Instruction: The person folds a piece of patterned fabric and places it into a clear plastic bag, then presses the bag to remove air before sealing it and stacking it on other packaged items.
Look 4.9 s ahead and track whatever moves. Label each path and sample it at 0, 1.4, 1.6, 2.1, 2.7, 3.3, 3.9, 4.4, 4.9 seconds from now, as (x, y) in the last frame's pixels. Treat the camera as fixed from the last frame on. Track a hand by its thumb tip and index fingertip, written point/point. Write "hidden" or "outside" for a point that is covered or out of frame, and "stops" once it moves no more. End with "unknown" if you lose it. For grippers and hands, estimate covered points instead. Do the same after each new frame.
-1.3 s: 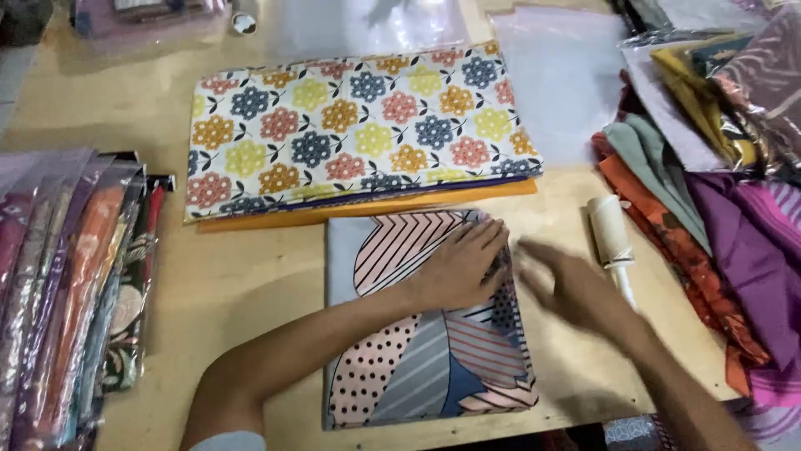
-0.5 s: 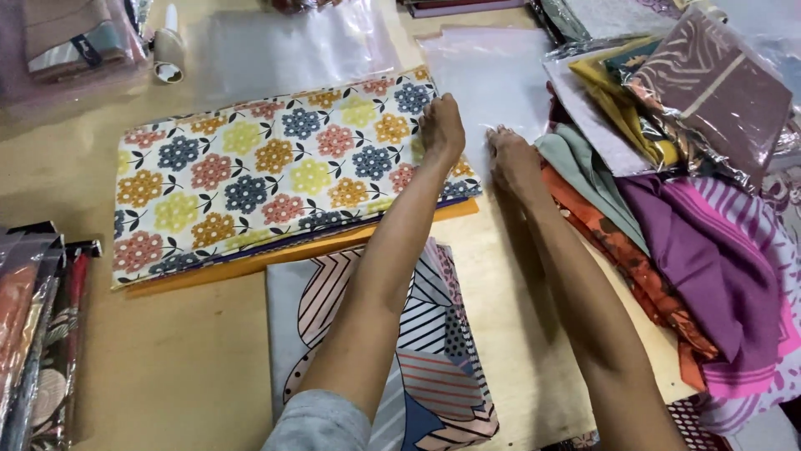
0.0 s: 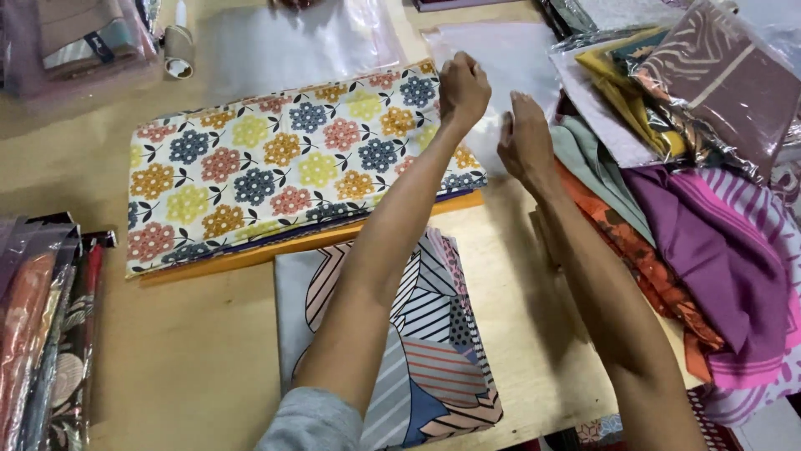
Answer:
clear plastic zip bag: (497, 90) (296, 202) (312, 296) (332, 303) (232, 339) (251, 343) (290, 349) (235, 320) (221, 282)
left hand: (474, 66)/(475, 71) (206, 270)/(214, 257) (277, 352)/(289, 349) (356, 363)/(358, 370) (295, 366)/(301, 353) (285, 392)/(310, 435) (275, 403)/(310, 388) (289, 418)/outside (295, 322)/(263, 282)
right hand: (507, 115)/(510, 91) (455, 208)/(442, 189) (409, 274)/(407, 250) (352, 392)/(341, 374) (355, 382)/(348, 373) (352, 331)/(348, 328) (347, 350)/(345, 348) (315, 343)/(308, 341) (321, 338)/(303, 302)

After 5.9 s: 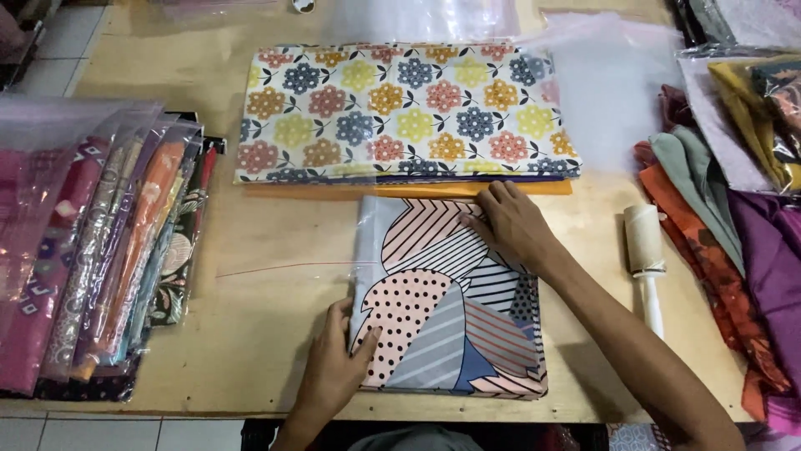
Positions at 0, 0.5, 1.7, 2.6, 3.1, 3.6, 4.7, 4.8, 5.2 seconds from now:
gray and pink patterned fabric: (448, 294) (476, 299) (481, 301) (481, 301) (478, 305) (472, 331) (470, 338) stops
left hand: (378, 330)/(360, 302) (403, 315)/(394, 288) (474, 307)/(484, 262) (443, 224)/(433, 182) (454, 213)/(462, 195) (404, 266)/(419, 250) (379, 331)/(382, 315) (373, 335)/(381, 320) (370, 338)/(376, 323)
right hand: (460, 219)/(478, 210) (520, 230)/(547, 230) (484, 293)/(493, 245) (497, 268)/(509, 230) (470, 233)/(476, 184) (476, 284)/(450, 265) (468, 366)/(409, 354) (456, 371)/(416, 357) (457, 370)/(408, 366)

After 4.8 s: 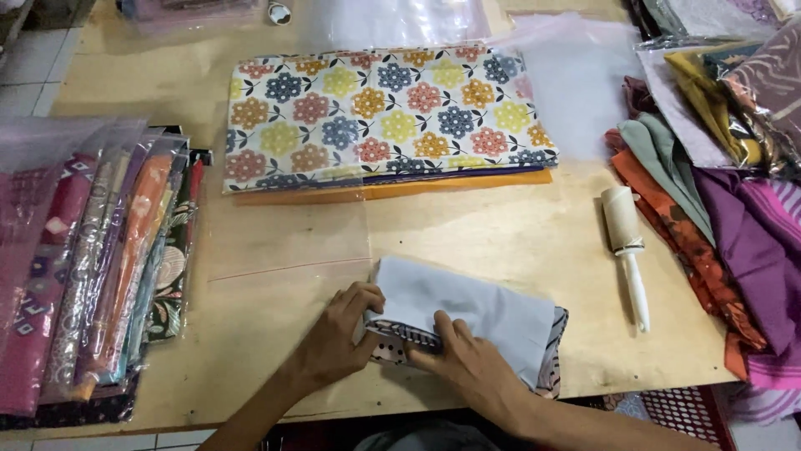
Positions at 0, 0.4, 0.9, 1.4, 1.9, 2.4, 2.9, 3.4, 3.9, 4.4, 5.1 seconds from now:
gray and pink patterned fabric: (466, 326) (462, 326) (461, 328) (478, 306) (479, 296) (460, 304) (440, 280) (428, 244) (489, 264) (456, 226) (462, 248)
clear plastic zip bag: (290, 200) (290, 200) (290, 200) (300, 207) (371, 224) (365, 228) (372, 219) (381, 209) (477, 232) (455, 216) (464, 224)
left hand: (373, 329)/(380, 313) (370, 332)/(375, 316) (327, 298)/(330, 263) (313, 275)/(318, 264) (398, 276)/(423, 257) (379, 269)/(403, 232) (423, 281)/(431, 287) (456, 301)/(456, 299) (494, 309)/(513, 299) (520, 321)/(516, 322) (439, 306)/(436, 261)
right hand: (456, 358)/(416, 348) (457, 357)/(409, 357) (414, 355)/(419, 334) (458, 321)/(453, 305) (465, 327)/(465, 297) (427, 320)/(420, 290) (416, 286)/(424, 277) (426, 242)/(438, 225) (480, 269)/(473, 226) (452, 231)/(446, 209) (441, 212)/(432, 197)

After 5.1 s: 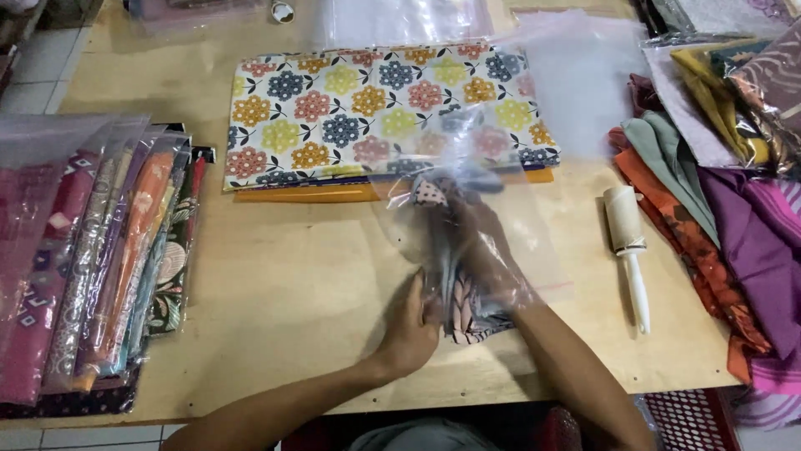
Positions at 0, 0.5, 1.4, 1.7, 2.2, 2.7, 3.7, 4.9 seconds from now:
gray and pink patterned fabric: (463, 251) (462, 258) (465, 258) (475, 259) (483, 265) (490, 272) (473, 257) (492, 256)
clear plastic zip bag: (466, 225) (472, 230) (464, 232) (473, 237) (483, 242) (489, 243) (487, 241) (495, 253)
left hand: (440, 308)/(437, 263) (431, 326)/(410, 255) (422, 319)/(418, 262) (423, 321)/(422, 266) (434, 326)/(435, 276) (446, 338)/(446, 283) (443, 335)/(452, 313) (465, 351)/(476, 346)
right hand: (442, 214)/(434, 198) (446, 212)/(446, 203) (506, 222)/(506, 201) (514, 239)/(524, 230) (486, 247)/(498, 223) (508, 255)/(492, 217) (444, 249)/(435, 223) (423, 253)/(424, 215)

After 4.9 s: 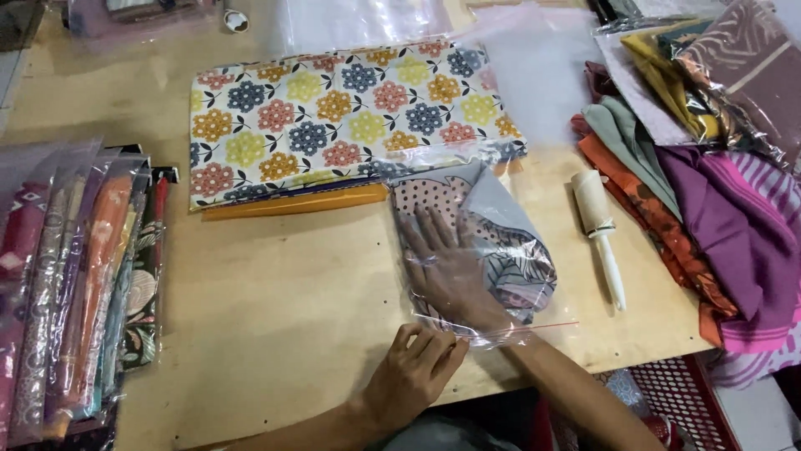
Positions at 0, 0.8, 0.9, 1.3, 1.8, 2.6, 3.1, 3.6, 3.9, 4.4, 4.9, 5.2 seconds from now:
gray and pink patterned fabric: (471, 251) (477, 257) (476, 259) (472, 268) (473, 268) (464, 267) stops
clear plastic zip bag: (473, 248) (480, 253) (479, 255) (475, 262) (472, 263) stops
left hand: (453, 348)/(462, 342) (469, 369)/(480, 360) (469, 367)/(481, 357) (475, 387)/(479, 381) (505, 372)/(484, 331) (503, 350)/(452, 292) (484, 340)/(449, 296) (477, 358)/(477, 298) (483, 361)/(472, 297) (512, 383)/(499, 303) (509, 357)/(506, 305) (506, 371)/(500, 301)
right hand: (402, 254)/(400, 216) (451, 223)/(472, 184) (451, 228)/(471, 188) (419, 256)/(433, 216) (437, 248)/(442, 215) (444, 267)/(461, 238) (461, 270)/(466, 243) (492, 333)/(488, 295) (501, 309)/(500, 287) (504, 371)/(521, 332) (500, 339)/(533, 306) (505, 333)/(528, 297)

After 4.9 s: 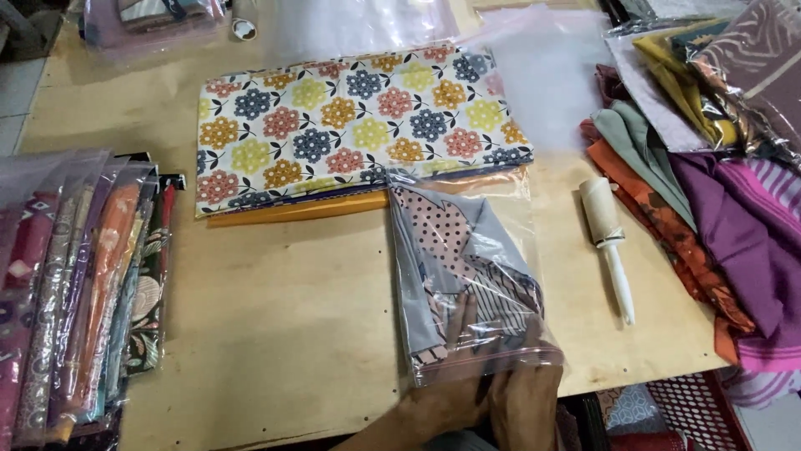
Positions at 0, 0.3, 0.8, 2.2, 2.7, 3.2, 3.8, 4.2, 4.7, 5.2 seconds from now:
clear plastic zip bag: (471, 276) (467, 273) (465, 279) (464, 277) (464, 274) (465, 270) (466, 273) (473, 273) (482, 294) (474, 289)
left hand: (509, 372)/(507, 318) (507, 386)/(501, 314) (507, 401)/(516, 333) (459, 369)/(460, 322) (477, 365)/(473, 315) (477, 368)/(438, 312) (463, 397)/(458, 373) (427, 369)/(437, 357) (457, 408)/(463, 397) (451, 408)/(460, 397)
right hand: (501, 352)/(536, 319) (506, 346)/(531, 310) (483, 355)/(499, 315) (476, 225)/(491, 208) (455, 223)/(481, 191) (453, 220)/(486, 198) (427, 227)/(404, 181) (415, 240)/(410, 209) (404, 253)/(403, 219) (388, 234)/(387, 201)

